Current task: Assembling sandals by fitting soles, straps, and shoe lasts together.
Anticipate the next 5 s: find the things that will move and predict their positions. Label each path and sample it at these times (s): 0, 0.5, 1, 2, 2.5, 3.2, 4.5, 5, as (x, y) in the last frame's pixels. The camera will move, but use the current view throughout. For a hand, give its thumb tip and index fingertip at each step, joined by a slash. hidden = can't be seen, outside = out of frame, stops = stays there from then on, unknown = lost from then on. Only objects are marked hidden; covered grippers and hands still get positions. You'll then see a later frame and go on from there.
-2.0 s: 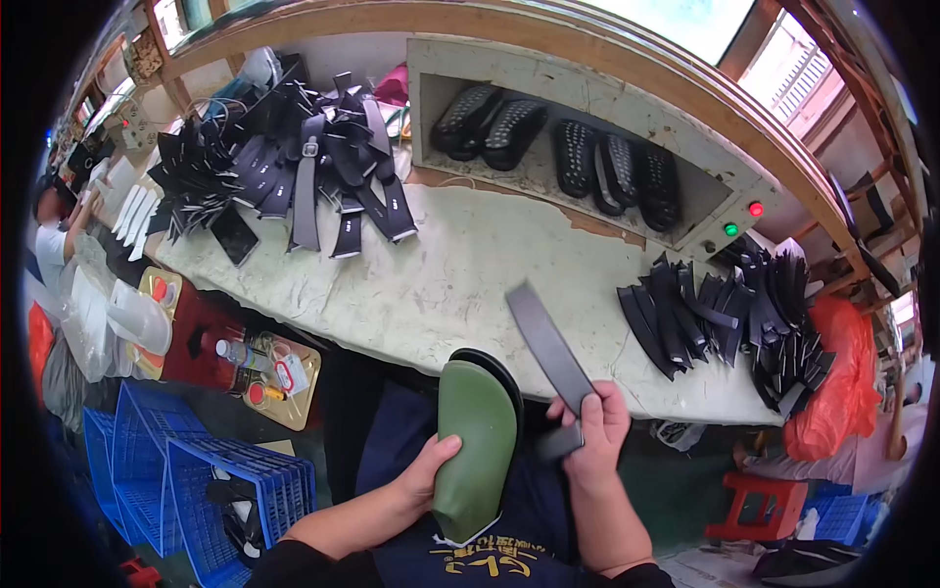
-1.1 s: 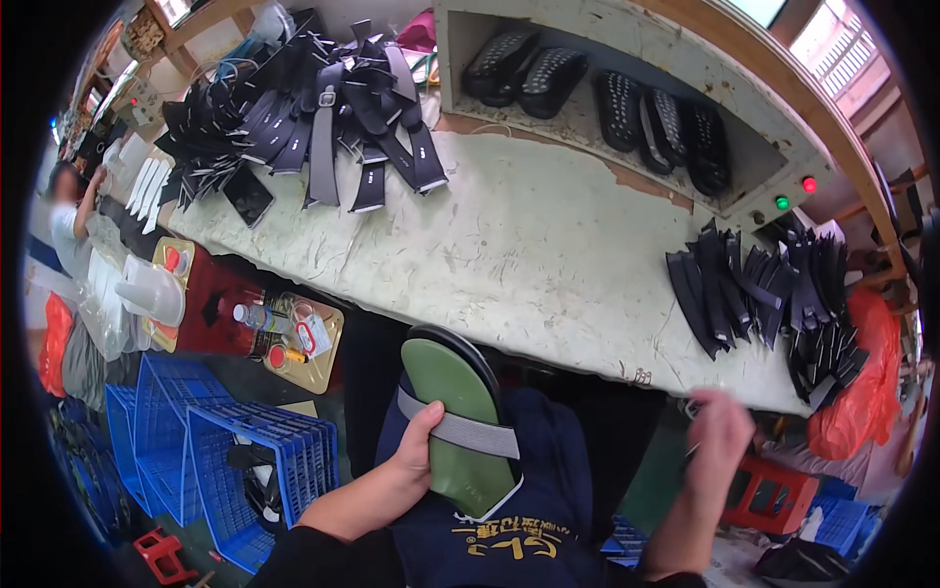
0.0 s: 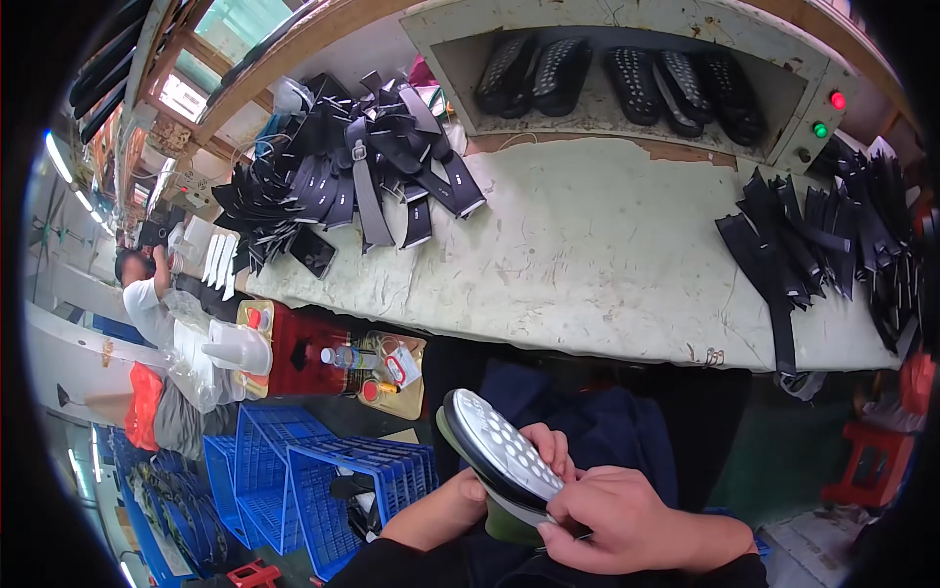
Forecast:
green shoe last: (492, 500) (496, 507) (460, 487) (442, 506) (479, 494) (621, 487) (620, 541) (643, 524)
black sandal sole with shiny studded underside: (504, 453) (500, 461) (493, 471) (483, 498) (503, 470) (641, 408) (640, 459) (626, 480)
plain gray strap: (514, 507) (520, 513) (516, 532) (520, 551) (527, 517) (606, 440) (647, 498) (636, 534)
left hand: (456, 496)/(544, 461) (464, 505)/(543, 467) (506, 483)/(533, 486) (464, 536)/(528, 497) (522, 487)/(546, 476) (607, 450)/(630, 425) (636, 513)/(612, 507) (626, 552)/(600, 538)
right hand: (542, 523)/(559, 517) (538, 529)/(557, 526) (532, 543)/(539, 534) (534, 540)/(548, 548) (535, 512)/(575, 491) (608, 397)/(625, 371) (646, 432)/(664, 425) (658, 493)/(660, 472)

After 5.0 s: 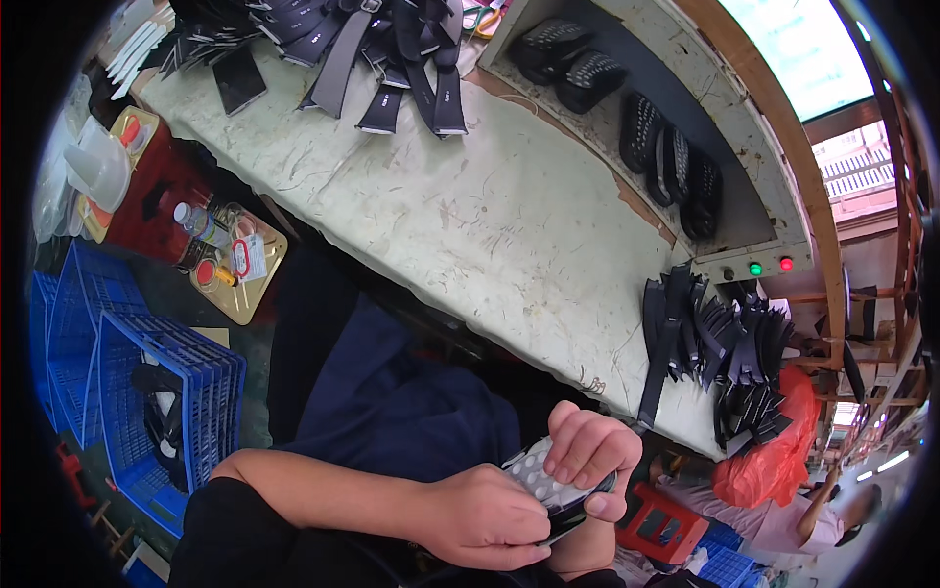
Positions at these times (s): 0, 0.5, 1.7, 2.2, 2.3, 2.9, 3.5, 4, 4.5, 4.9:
green shoe last: (566, 526) (531, 545) (428, 390) (435, 393) (436, 400) (457, 405) (398, 405) (364, 431) (365, 451) (358, 429)
black sandal sole with shiny studded underside: (548, 482) (552, 488) (478, 314) (492, 323) (494, 328) (510, 379) (438, 409) (395, 396) (395, 402) (402, 427)
plain gray strap: (558, 535) (553, 532) (446, 363) (457, 355) (456, 359) (502, 407) (416, 373) (369, 402) (373, 424) (389, 476)
gray strap with silver buckle: (448, 100) (448, 100) (448, 100) (494, 127) (539, 142) (345, 379) (394, 474) (383, 488) (394, 501) (392, 512)
left hand: (547, 551)/(511, 535) (539, 534)/(503, 514) (402, 391)/(447, 363) (409, 378)/(450, 379) (414, 393)/(449, 370) (426, 461)/(447, 409) (360, 390)/(420, 388) (339, 378)/(431, 376) (346, 378)/(439, 389) (354, 408)/(447, 415)
right hand: (586, 499)/(582, 480) (582, 515)/(583, 495) (481, 151)/(480, 113) (543, 158)/(543, 159) (610, 167)/(608, 164) (364, 385)/(370, 365) (457, 512)/(456, 498) (433, 510)/(440, 509) (441, 514)/(449, 514) (432, 526)/(440, 524)

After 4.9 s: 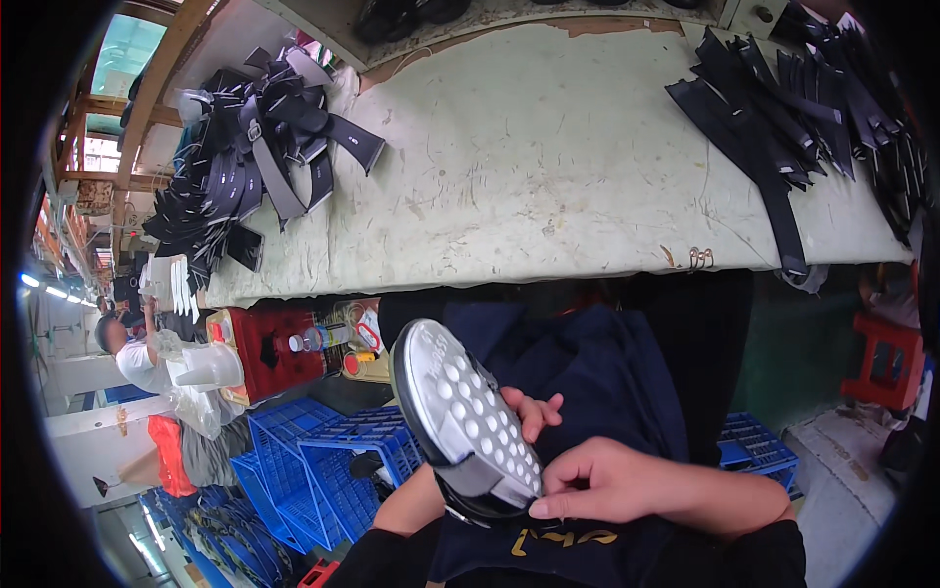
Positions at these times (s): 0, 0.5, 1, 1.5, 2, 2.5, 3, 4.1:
green shoe last: (423, 441) (458, 430) (459, 447) (456, 453) (459, 449) (451, 478) (469, 458) (602, 398)
black sandal sole with shiny studded underside: (470, 422) (485, 403) (485, 403) (478, 404) (480, 403) (466, 421) (481, 406) (560, 385)
plain gray strap: (470, 473) (458, 395) (459, 413) (457, 421) (459, 417) (442, 448) (482, 435) (583, 390)
gray strap with silver buckle: (485, 507) (490, 479) (493, 490) (496, 495) (495, 492) (493, 506) (494, 504) (575, 491)
left hand: (421, 423)/(514, 391) (487, 406)/(511, 373) (430, 409)/(515, 381) (427, 410)/(511, 385) (426, 414)/(509, 385) (414, 445)/(492, 395) (476, 417)/(519, 390) (536, 410)/(602, 355)
right hand: (535, 512)/(558, 504) (552, 497)/(553, 486) (552, 513)/(559, 511) (551, 506)/(556, 506) (544, 501)/(553, 490) (521, 483)/(556, 429) (528, 477)/(492, 380) (607, 479)/(652, 432)

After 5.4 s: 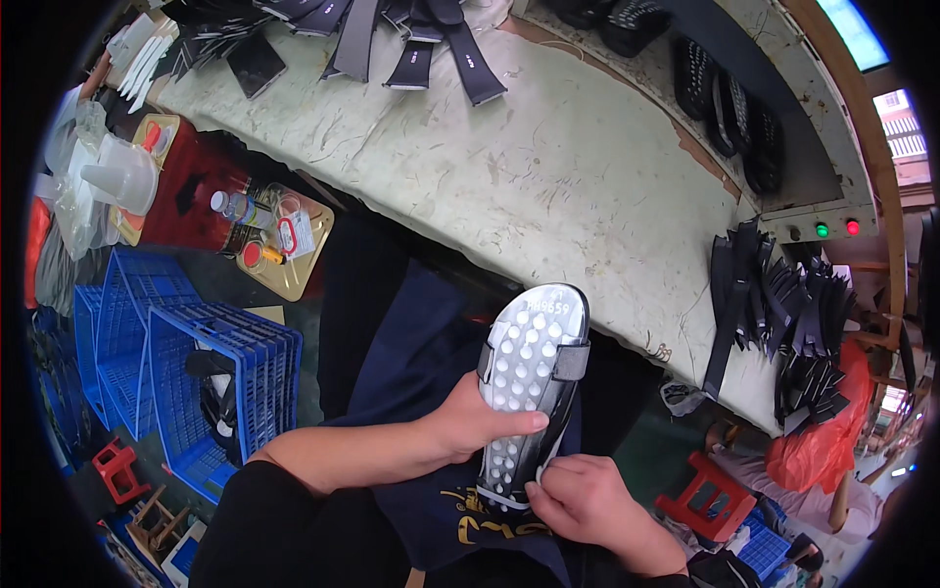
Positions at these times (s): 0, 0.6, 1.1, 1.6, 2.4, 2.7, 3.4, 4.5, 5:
green shoe last: (558, 412) (554, 415) (565, 423) (561, 416) hidden hidden (525, 403) (534, 401) (525, 404)
plain gray strap: (571, 362) (565, 363) (579, 387) (580, 370) (570, 359) (561, 344) stops
gray strap with silver buckle: (546, 456) (567, 452) (544, 470) (537, 459) (538, 447) (528, 432) (544, 453) stops
left hand: (547, 422)/(551, 378) (541, 422)/(543, 361) (551, 434)/(552, 379) (554, 428)/(550, 373) (549, 418)/(539, 363) (542, 419)/(532, 361) (541, 441)/(539, 373) stops
right hand: (528, 492)/(564, 501) (572, 479)/(598, 487) (526, 505)/(552, 510) (524, 491)/(548, 499) (522, 473)/(545, 486) (515, 453)/(542, 472) (536, 495)/(569, 494) (505, 499)/(553, 501) (533, 455)/(548, 388)

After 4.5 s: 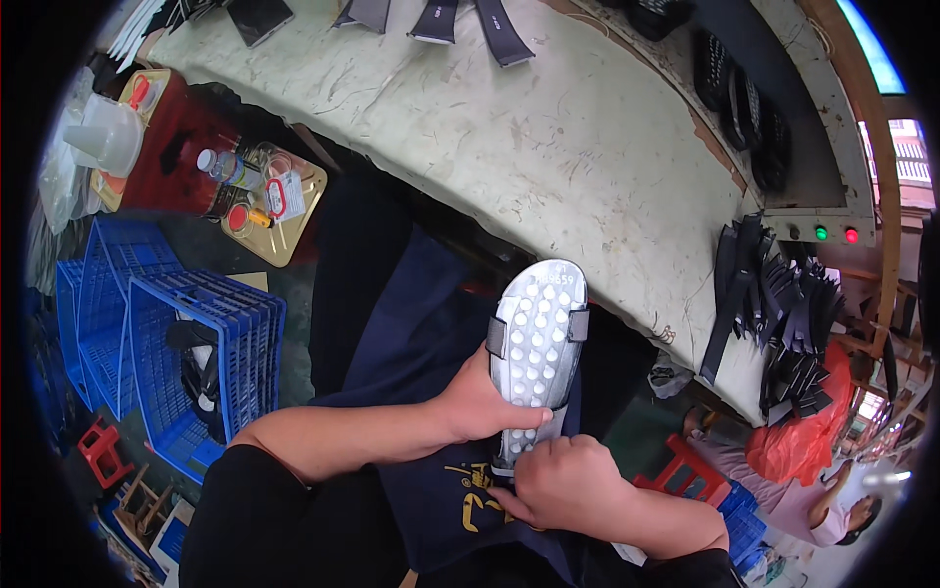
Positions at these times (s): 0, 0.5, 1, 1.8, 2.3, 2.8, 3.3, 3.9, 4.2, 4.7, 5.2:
green shoe last: (540, 379) (534, 382) (540, 368) (394, 280) (507, 335) (660, 261) stops
black sandal sole with shiny studded underside: (535, 366) (529, 368) (496, 350) (387, 257) (258, 150) (455, 265) (638, 410) hidden hidden hidden hidden
plain gray strap: (577, 325) (571, 323) (517, 339) (350, 228) (189, 76) (448, 155) (678, 374) hidden hidden hidden hidden
gray strap with silver buckle: (551, 426) (550, 426) (545, 424) (457, 330) (366, 216) (472, 298) (612, 450) hidden hidden hidden hidden
left hand: (548, 414)/(540, 341) (546, 420)/(542, 347) (534, 421)/(517, 327) (298, 345)/(452, 189) (125, 225)/(351, 14) (335, 173)/(533, 184) (546, 313)/(595, 335) (490, 306)/(508, 314) (476, 295)/(491, 299) (501, 314)/(511, 318) (504, 330)/(505, 325)
right hand: (509, 481)/(558, 482) (540, 435)/(550, 365) (514, 458)/(596, 379) (504, 491)/(537, 449) (512, 422)/(555, 365) (665, 336)/(730, 314) (584, 466)/(574, 452) (736, 389)/(738, 379) (744, 137)/(775, 140) (772, 169)/(784, 172) (783, 165)/(788, 168)

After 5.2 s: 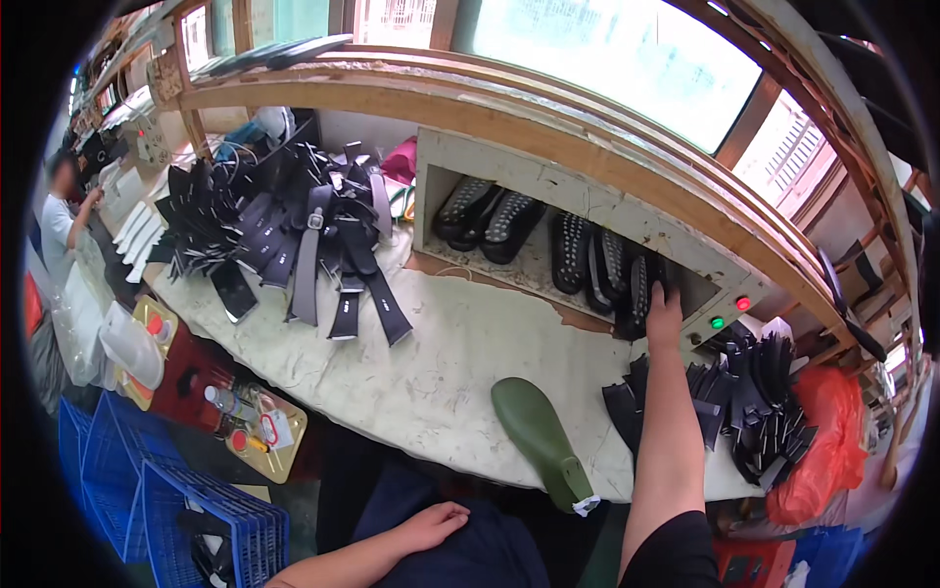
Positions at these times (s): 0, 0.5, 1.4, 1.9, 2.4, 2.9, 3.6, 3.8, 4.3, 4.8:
green shoe last: (540, 441) (540, 441) (540, 428) (403, 493) (386, 491) (380, 503) (379, 574) outside (360, 561) (417, 532)
black sandal sole: (642, 295) (649, 280) (427, 484) (434, 479) (415, 473) (411, 483) (406, 543) (378, 551) (374, 527) (451, 508)
left hand: (460, 519)/(464, 515) (466, 520)/(466, 512) (430, 494)/(428, 472) (367, 474)/(419, 469) (338, 480)/(404, 459) (331, 489)/(390, 463) (359, 550)/(415, 549) (324, 561)/(396, 572) (317, 569)/(397, 552) (392, 513)/(437, 515)
right hand: (656, 288)/(667, 283) (654, 295)/(654, 287) (551, 480)/(577, 464) (439, 573)/(457, 557) outside/(463, 569) (466, 564)/(473, 546) (448, 587)/(461, 581) outside (625, 513)/(629, 522) (645, 505)/(644, 480)

